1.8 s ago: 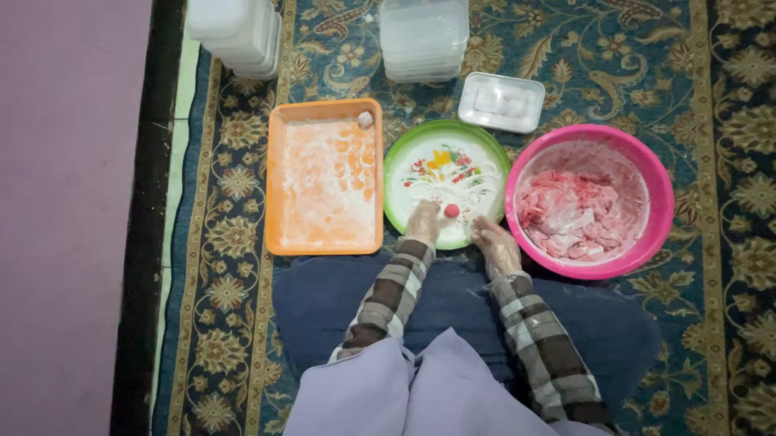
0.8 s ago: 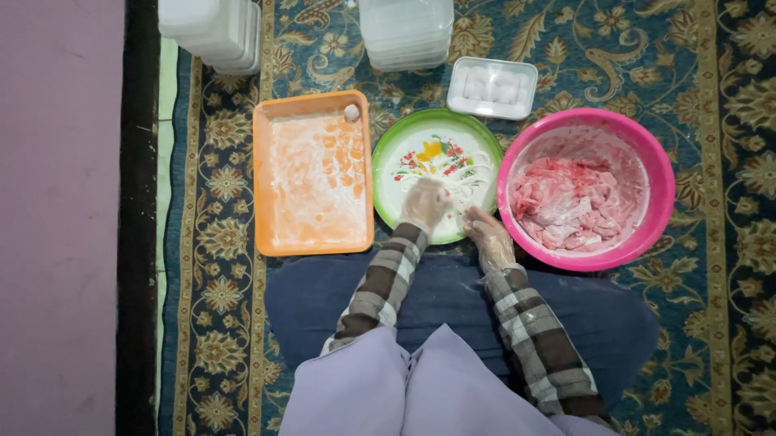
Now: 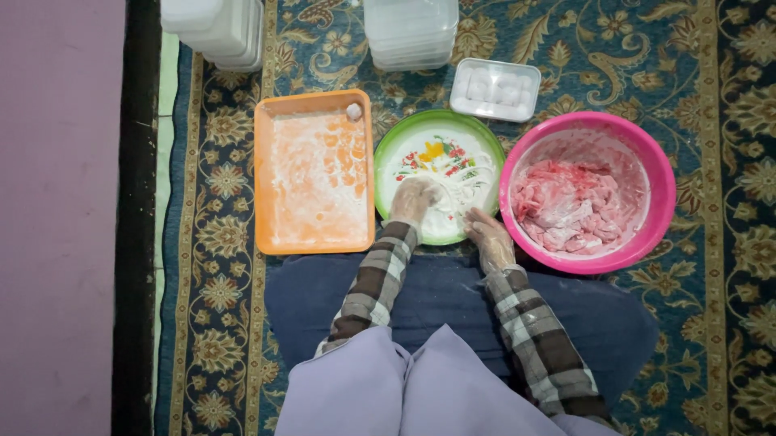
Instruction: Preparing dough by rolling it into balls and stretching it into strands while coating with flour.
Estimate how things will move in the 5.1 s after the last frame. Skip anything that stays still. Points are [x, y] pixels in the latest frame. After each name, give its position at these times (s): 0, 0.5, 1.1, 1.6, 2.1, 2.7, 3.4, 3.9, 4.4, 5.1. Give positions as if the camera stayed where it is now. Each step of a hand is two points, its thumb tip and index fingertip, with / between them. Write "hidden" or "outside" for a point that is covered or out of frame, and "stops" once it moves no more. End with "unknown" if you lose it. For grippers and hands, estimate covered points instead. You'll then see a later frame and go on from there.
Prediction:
small round dough ball: [435, 191] [423, 197] [412, 213] [421, 212] [430, 202] [431, 201] [433, 201] [420, 189] [342, 131] [339, 119]
left hand: [438, 188]/[437, 185] [419, 206]/[417, 191] [415, 219]/[410, 204] [427, 214]/[422, 200] [432, 207]/[429, 191] [440, 212]/[436, 195] [435, 211]/[431, 192] [424, 188]/[420, 182] [349, 131]/[341, 129] [340, 115]/[346, 119]
right hand: [473, 229]/[474, 209] [456, 218]/[452, 203] [450, 206]/[446, 190] [451, 218]/[449, 209] [461, 220]/[457, 210] [459, 220]/[455, 211] [459, 221]/[456, 211] [459, 223]/[456, 212] [456, 219]/[454, 209] [452, 219]/[450, 208]

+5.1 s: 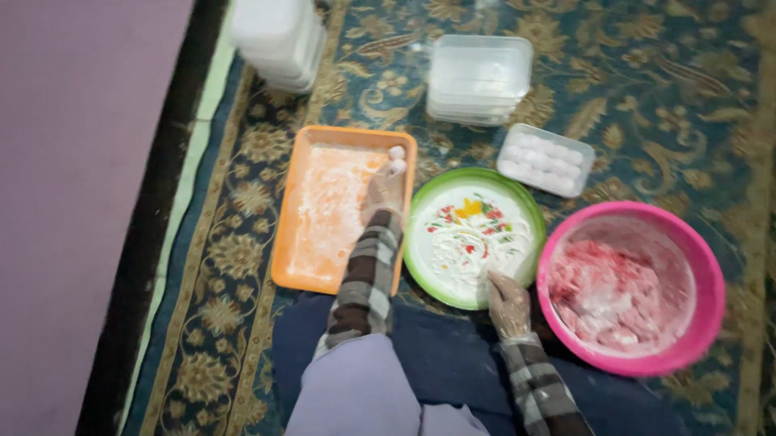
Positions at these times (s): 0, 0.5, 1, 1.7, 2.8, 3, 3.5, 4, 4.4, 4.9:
stretchy piece of pink dough: hidden hidden hidden hidden hidden hidden [600, 318] [603, 335] [608, 344] [664, 373]
left hand: [402, 163]/[403, 164] [423, 220]/[416, 210] [556, 294]/[548, 283] [572, 306]/[589, 283] [567, 289]/[576, 282] [574, 287]/[580, 286] [580, 301]/[575, 297] [581, 301]/[574, 295] [580, 304]/[571, 295] [578, 305]/[567, 295]
right hand: [488, 285]/[487, 272] [529, 297]/[534, 283] [556, 281]/[554, 279] [581, 299]/[591, 290] [593, 307]/[596, 300] [596, 308]/[597, 303] [598, 320]/[600, 315] [605, 336]/[609, 327] [619, 350]/[627, 342] [671, 377]/[685, 374]

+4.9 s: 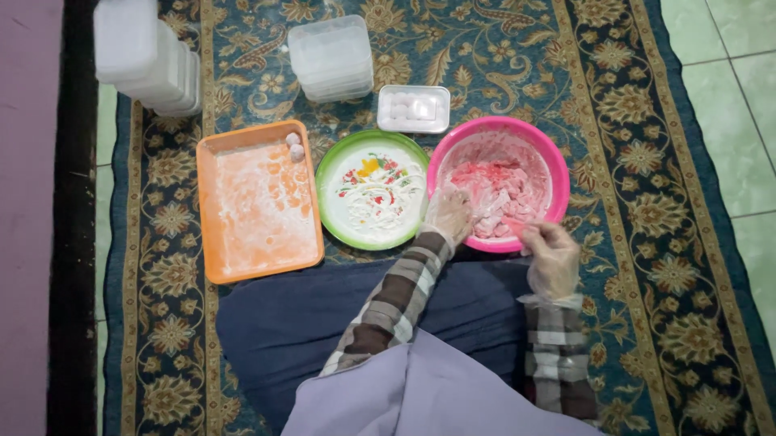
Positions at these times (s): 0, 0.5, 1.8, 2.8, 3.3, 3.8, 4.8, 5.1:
stretchy piece of pink dough: [519, 228] [487, 228] [382, 244] [387, 242] [376, 232] [375, 247] [385, 250] [391, 249]
left hand: [475, 218]/[466, 215] [482, 217]/[493, 221] [392, 251]/[386, 236] [379, 247]/[373, 240] [381, 239]/[378, 231] [383, 253]/[379, 236] [374, 248]/[371, 243] [368, 249]/[366, 244]
right hand: [523, 228]/[532, 222] [489, 244]/[498, 212] [374, 254]/[378, 234] [402, 244]/[407, 233] [393, 257]/[389, 233] [371, 266]/[368, 235] [400, 253]/[405, 239] [404, 251]/[411, 237]

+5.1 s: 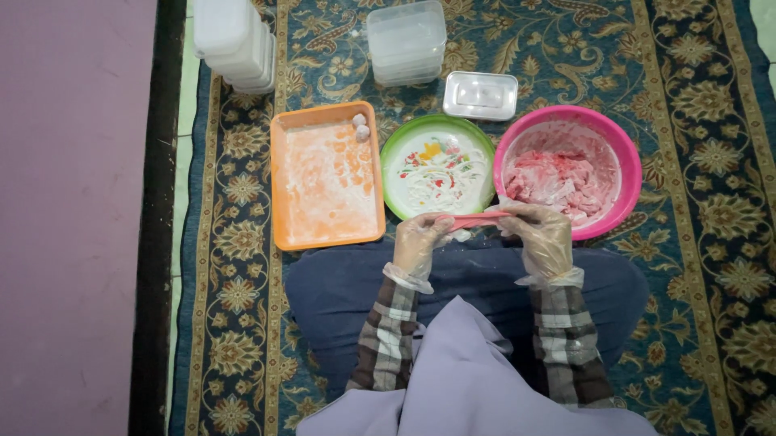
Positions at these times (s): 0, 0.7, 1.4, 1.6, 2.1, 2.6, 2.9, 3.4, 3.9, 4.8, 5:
stretchy piece of pink dough: [475, 219] [449, 207] [458, 225] [467, 226] [470, 223] [471, 211] [450, 210] [454, 226] [463, 226] [469, 218] [465, 212]
left hand: [451, 218]/[446, 214] [461, 214]/[454, 199] [463, 221]/[458, 222] [457, 222]/[452, 220] [447, 218]/[443, 216] [456, 214]/[451, 211] [463, 219]/[454, 206] [467, 229]/[459, 221] [466, 223]/[455, 219] [457, 220]/[447, 215] [464, 222]/[455, 212]
right hand: [491, 221]/[498, 208] [468, 243]/[457, 220] [456, 232]/[452, 216] [473, 234]/[472, 219] [493, 223]/[497, 209] [484, 214]/[487, 202] [467, 234]/[460, 205] [452, 238]/[449, 214] [474, 231]/[475, 218] [489, 222]/[497, 207] [481, 217]/[477, 200]

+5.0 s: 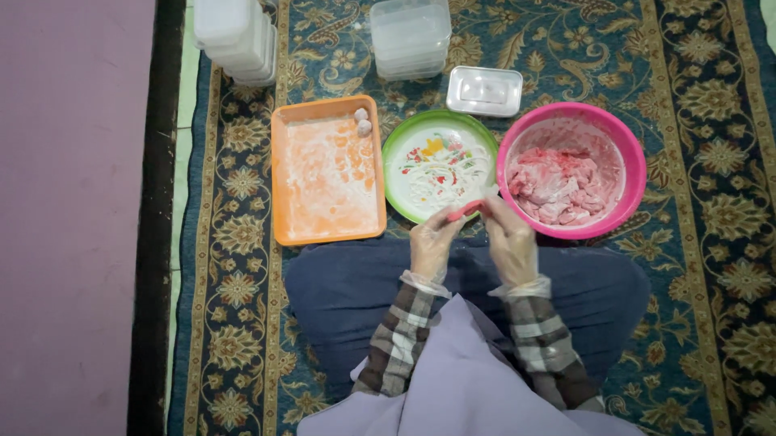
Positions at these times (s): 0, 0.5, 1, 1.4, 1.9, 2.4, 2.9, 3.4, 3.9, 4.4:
stretchy piece of pink dough: [467, 210] [451, 210] [447, 219] [453, 220] [465, 219] [469, 205] [446, 213] [444, 223] [457, 222] [466, 218]
left hand: [466, 220]/[456, 210] [455, 213]/[449, 204] [455, 221]/[448, 213] [462, 220]/[456, 212] [452, 220]/[447, 214] [465, 217]/[459, 206] [446, 210]/[444, 206] [454, 220]/[448, 217] [456, 218]/[451, 221] [445, 212]/[442, 215]
right hand: [483, 215]/[479, 197] [473, 225]/[487, 190] [452, 235]/[444, 206] [468, 225]/[471, 210] [486, 221]/[492, 209] [484, 218]/[489, 200] [456, 234]/[472, 193] [447, 234]/[444, 224] [468, 227]/[470, 215] [491, 218]/[497, 204]

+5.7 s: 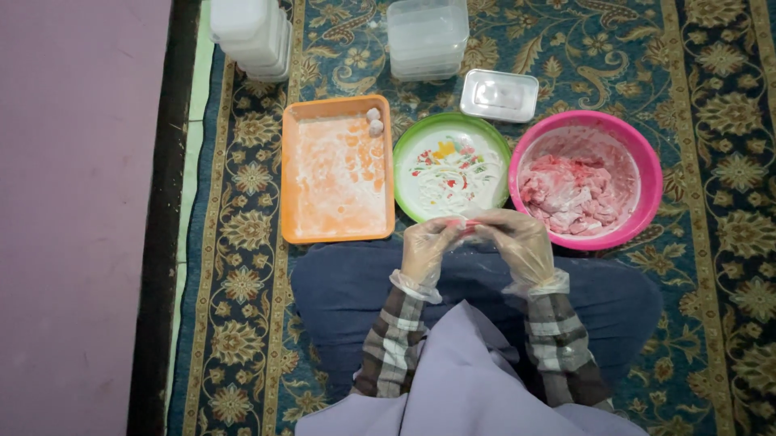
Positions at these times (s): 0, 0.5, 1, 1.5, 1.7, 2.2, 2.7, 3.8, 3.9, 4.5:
left hand: [463, 222]/[459, 218] [458, 226]/[453, 224] [454, 221]/[461, 208] [471, 225]/[465, 217] [477, 235]/[468, 224] [470, 228]/[462, 228] [457, 225]/[452, 224] [461, 221]/[460, 217] [467, 229]/[465, 222] [478, 241]/[473, 234]
right hand: [470, 228]/[474, 216] [495, 228]/[502, 217] [485, 228]/[482, 205] [463, 244]/[472, 204] [461, 242]/[460, 221] [475, 239]/[478, 229] [489, 235]/[493, 227] [484, 237]/[489, 207] [474, 240]/[479, 207] [467, 246]/[466, 229]

